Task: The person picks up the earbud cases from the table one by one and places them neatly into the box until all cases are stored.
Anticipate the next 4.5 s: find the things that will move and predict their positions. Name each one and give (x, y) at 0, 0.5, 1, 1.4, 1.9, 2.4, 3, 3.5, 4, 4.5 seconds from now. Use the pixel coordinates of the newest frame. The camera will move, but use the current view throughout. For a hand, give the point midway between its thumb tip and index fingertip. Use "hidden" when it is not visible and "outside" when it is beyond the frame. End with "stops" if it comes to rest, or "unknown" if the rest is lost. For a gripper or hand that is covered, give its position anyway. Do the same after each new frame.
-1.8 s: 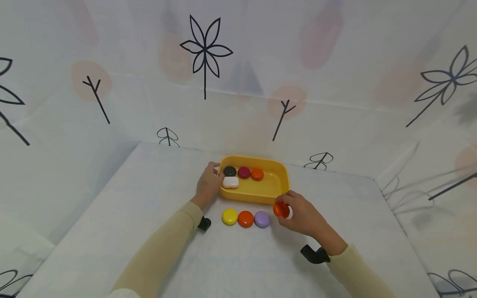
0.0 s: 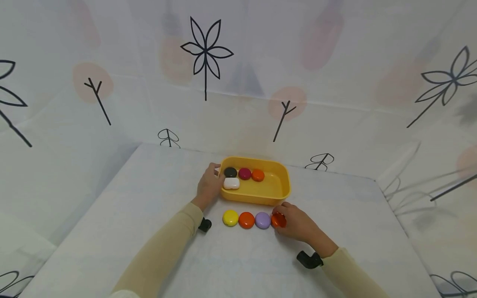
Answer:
right hand: (280, 224) (279, 217) (276, 201) (273, 185) (269, 175) (264, 172) stops

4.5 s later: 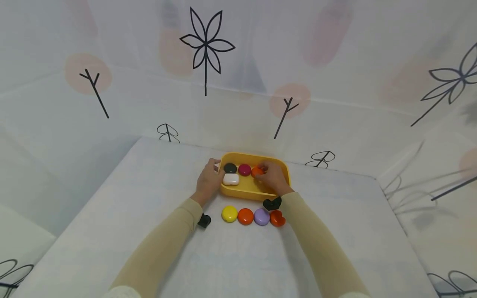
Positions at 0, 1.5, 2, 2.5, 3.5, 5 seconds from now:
round orange earbud case: (257, 171) (259, 168) (259, 169) (256, 174) (243, 209) (232, 236)
right hand: (263, 172) (265, 168) (265, 170) (263, 175) (249, 211) (237, 239)

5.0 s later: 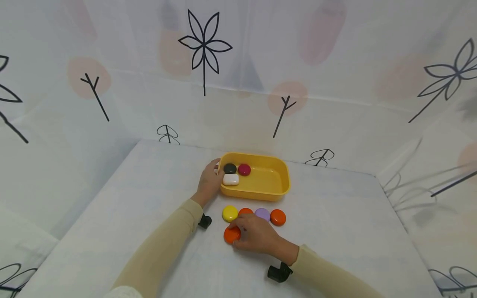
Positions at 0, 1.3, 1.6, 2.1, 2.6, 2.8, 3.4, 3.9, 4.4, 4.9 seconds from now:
right hand: (238, 237) (239, 216) (239, 207) (241, 192) (243, 181) (242, 177) (240, 175) (238, 178) stops

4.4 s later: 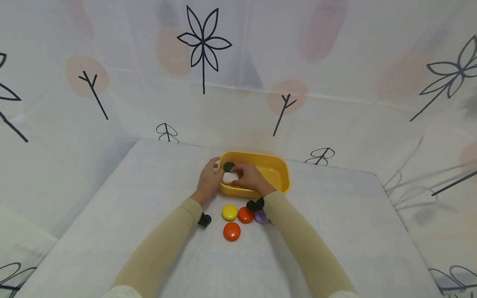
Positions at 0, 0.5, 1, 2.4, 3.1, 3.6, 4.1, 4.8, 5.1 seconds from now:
white rectangular earbud case: (230, 178) (230, 177) (231, 177) (232, 173) (233, 168) (237, 168) (243, 173) (249, 185) (250, 190)
right hand: (237, 179) (238, 179) (238, 179) (239, 175) (242, 170) (246, 169) (252, 175) (259, 186) (261, 192)

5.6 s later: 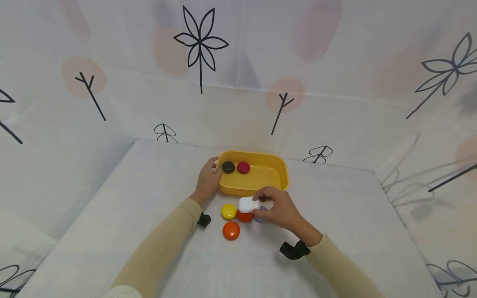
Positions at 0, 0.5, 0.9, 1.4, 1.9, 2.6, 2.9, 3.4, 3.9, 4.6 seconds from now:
white rectangular earbud case: (249, 204) (249, 216) (250, 223) (250, 228) stops
right hand: (260, 207) (259, 219) (259, 225) (258, 230) (259, 233) (256, 231) (256, 223) (256, 203) (254, 193) (251, 173)

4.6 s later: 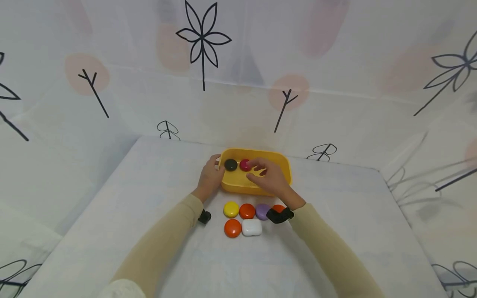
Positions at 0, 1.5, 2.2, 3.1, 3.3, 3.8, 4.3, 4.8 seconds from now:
right hand: (254, 171) (252, 161) (252, 164) (251, 166) (251, 165) (249, 163) (250, 160) (254, 161)

